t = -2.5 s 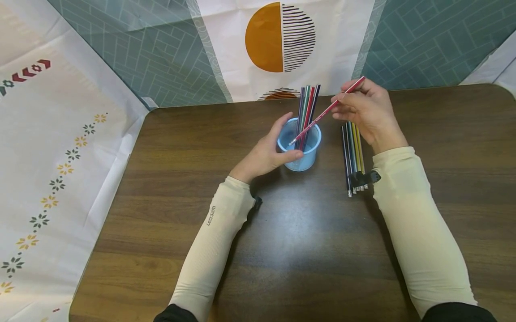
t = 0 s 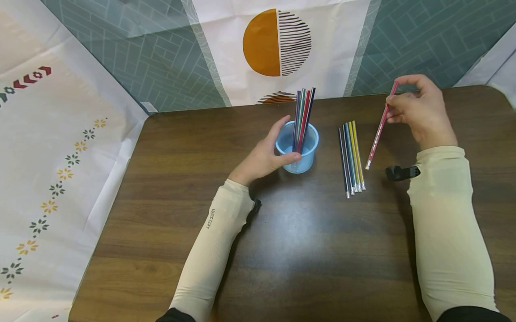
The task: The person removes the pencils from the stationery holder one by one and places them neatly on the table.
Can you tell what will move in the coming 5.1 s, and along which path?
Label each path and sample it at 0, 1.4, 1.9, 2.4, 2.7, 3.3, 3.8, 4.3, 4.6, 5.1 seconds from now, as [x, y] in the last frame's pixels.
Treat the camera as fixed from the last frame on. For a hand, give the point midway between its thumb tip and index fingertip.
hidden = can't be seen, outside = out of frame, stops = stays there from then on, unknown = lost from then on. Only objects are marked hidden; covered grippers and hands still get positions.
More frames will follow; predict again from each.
red pencil: [381, 126] [364, 155] stops
dark blue pencil: [307, 123] [307, 123] [307, 123] [307, 123] [307, 123] [307, 123] [307, 123] [308, 122] [309, 121] [317, 114]
right hand: [390, 90] [358, 124] [358, 125] [357, 125] [356, 124] [356, 122] [334, 105] [304, 116] [308, 116] [314, 107]

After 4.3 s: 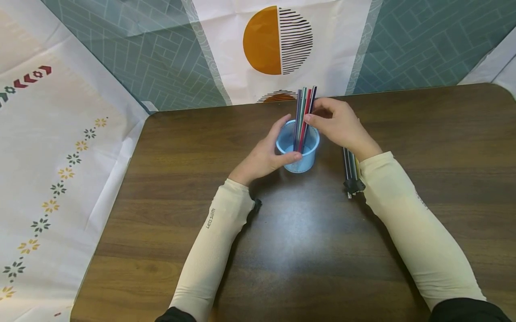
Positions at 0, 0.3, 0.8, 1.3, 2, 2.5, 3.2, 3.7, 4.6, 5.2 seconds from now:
dark blue pencil: [309, 121] [310, 120] [318, 113] [317, 117] [316, 115] [317, 116] [329, 110] [358, 96] [402, 92] [385, 130]
right hand: [305, 115] [309, 115] [315, 106] [319, 98] [324, 88] [332, 88] [353, 81] [386, 68] [427, 59] [385, 94]

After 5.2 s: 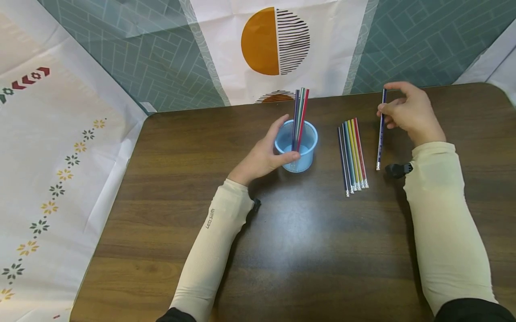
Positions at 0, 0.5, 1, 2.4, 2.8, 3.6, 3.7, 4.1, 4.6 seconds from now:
dark blue pencil: [381, 129] [368, 147] [366, 151] stops
red pencil: [302, 123] [302, 123] [302, 123] [302, 123] [302, 122] [306, 123] [307, 122] [311, 120] [312, 118]
right hand: [381, 93] [363, 118] [359, 121] [318, 106] [299, 117] [303, 117] [305, 116] [309, 113] [312, 109]

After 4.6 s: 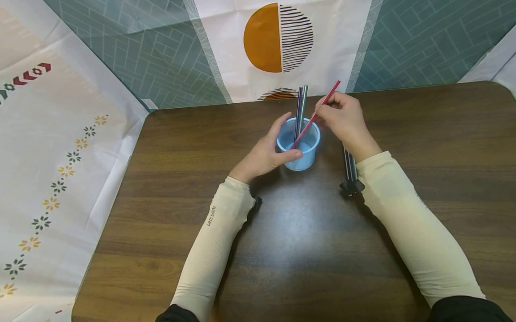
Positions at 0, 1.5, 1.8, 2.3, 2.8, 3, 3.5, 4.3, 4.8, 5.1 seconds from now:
red pencil: [314, 116] [316, 115] [316, 115] [321, 112] [337, 105] [342, 103] [357, 97] [379, 96] [389, 103] [396, 111]
right hand: [315, 107] [330, 89] [332, 93] [340, 88] [357, 79] [363, 76] [378, 71] [399, 65] [404, 72] [406, 79]

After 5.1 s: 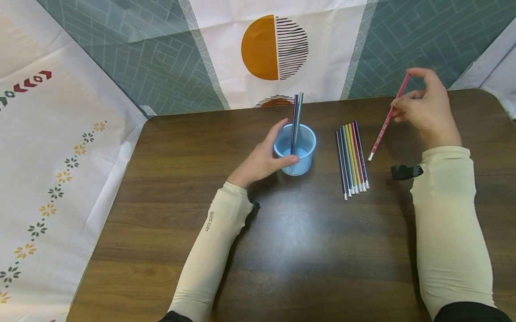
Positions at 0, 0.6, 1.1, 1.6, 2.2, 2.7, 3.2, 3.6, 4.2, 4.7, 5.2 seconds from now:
red pencil: [389, 117] [378, 146] [368, 152] [368, 153] [366, 154] [365, 154] [365, 154] [366, 153] [364, 154] [364, 154] [362, 150]
right hand: [397, 86] [377, 117] [363, 127] [363, 126] [362, 126] [362, 126] [360, 127] [361, 124] [360, 128] [360, 128] [329, 110]

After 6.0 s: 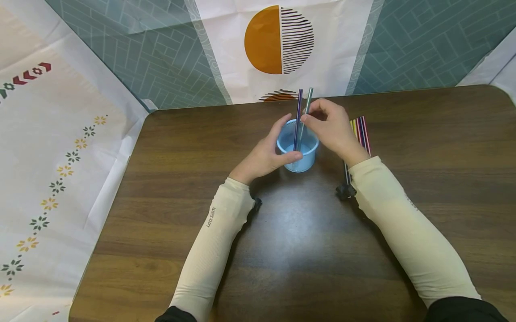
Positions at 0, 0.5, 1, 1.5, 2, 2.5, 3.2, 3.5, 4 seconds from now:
teal striped pencil: [304, 122] [312, 120] [317, 118] [316, 118] [318, 116] [319, 116] [326, 114] [330, 109] [319, 114]
right hand: [303, 115] [310, 114] [315, 106] [319, 93] [321, 91] [327, 90] [342, 88] [351, 84] [344, 90]

